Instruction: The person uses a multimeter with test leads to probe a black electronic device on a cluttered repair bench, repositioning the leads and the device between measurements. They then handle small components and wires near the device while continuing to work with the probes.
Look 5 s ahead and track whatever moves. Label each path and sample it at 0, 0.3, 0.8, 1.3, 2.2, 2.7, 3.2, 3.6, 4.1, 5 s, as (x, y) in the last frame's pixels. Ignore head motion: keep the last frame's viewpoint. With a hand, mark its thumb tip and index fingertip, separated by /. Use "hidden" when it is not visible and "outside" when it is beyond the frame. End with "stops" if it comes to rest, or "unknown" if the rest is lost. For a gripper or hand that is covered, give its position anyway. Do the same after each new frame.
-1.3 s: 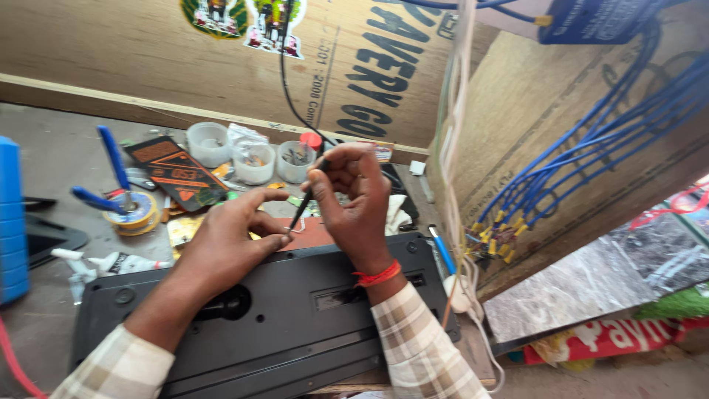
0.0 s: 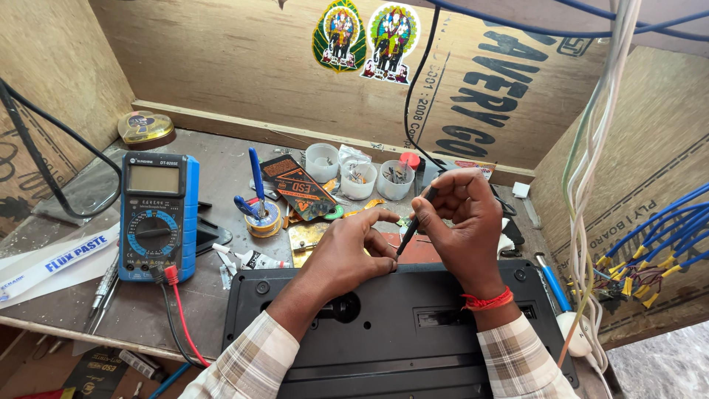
black precision screwdriver: (413, 225) (412, 228) (409, 233) (409, 239) (406, 245) (406, 246) (404, 246) (404, 248) (400, 248) (382, 247)
left hand: (388, 266)/(396, 220) (388, 265)/(397, 221) (384, 260)/(396, 220) (381, 253)/(393, 217) (385, 251)/(394, 220) (383, 253)/(394, 222) (384, 253)/(394, 222) (383, 252)/(393, 222) (382, 250)/(389, 224) (365, 247)/(364, 229)
right hand: (416, 202)/(436, 187) (413, 203)/(432, 189) (407, 211)/(423, 196) (404, 226)/(423, 206) (400, 239)/(396, 217) (406, 240)/(415, 220) (405, 240)/(408, 225) (403, 239)/(406, 223) (399, 244)/(400, 225) (374, 236)/(373, 218)

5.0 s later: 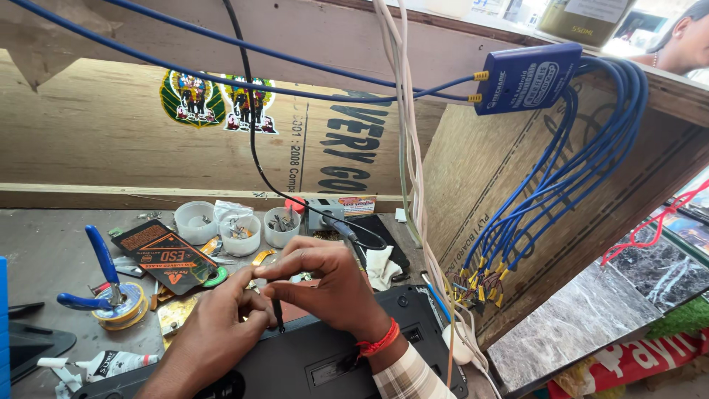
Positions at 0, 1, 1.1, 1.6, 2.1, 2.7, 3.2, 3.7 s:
black precision screwdriver: (276, 304) (301, 274) (304, 269) (297, 264) (282, 278) (291, 303) (291, 303) hidden
left hand: (266, 304)/(264, 283) (280, 299)/(286, 266) (280, 299)/(289, 264) (283, 288)/(286, 261) (245, 289)/(243, 268) outside outside outside
right hand: (268, 294)/(262, 275) (290, 263)/(298, 241) (297, 250)/(298, 234) (293, 268)/(292, 249) (283, 270)/(284, 257) (320, 365)/(333, 363) outside outside

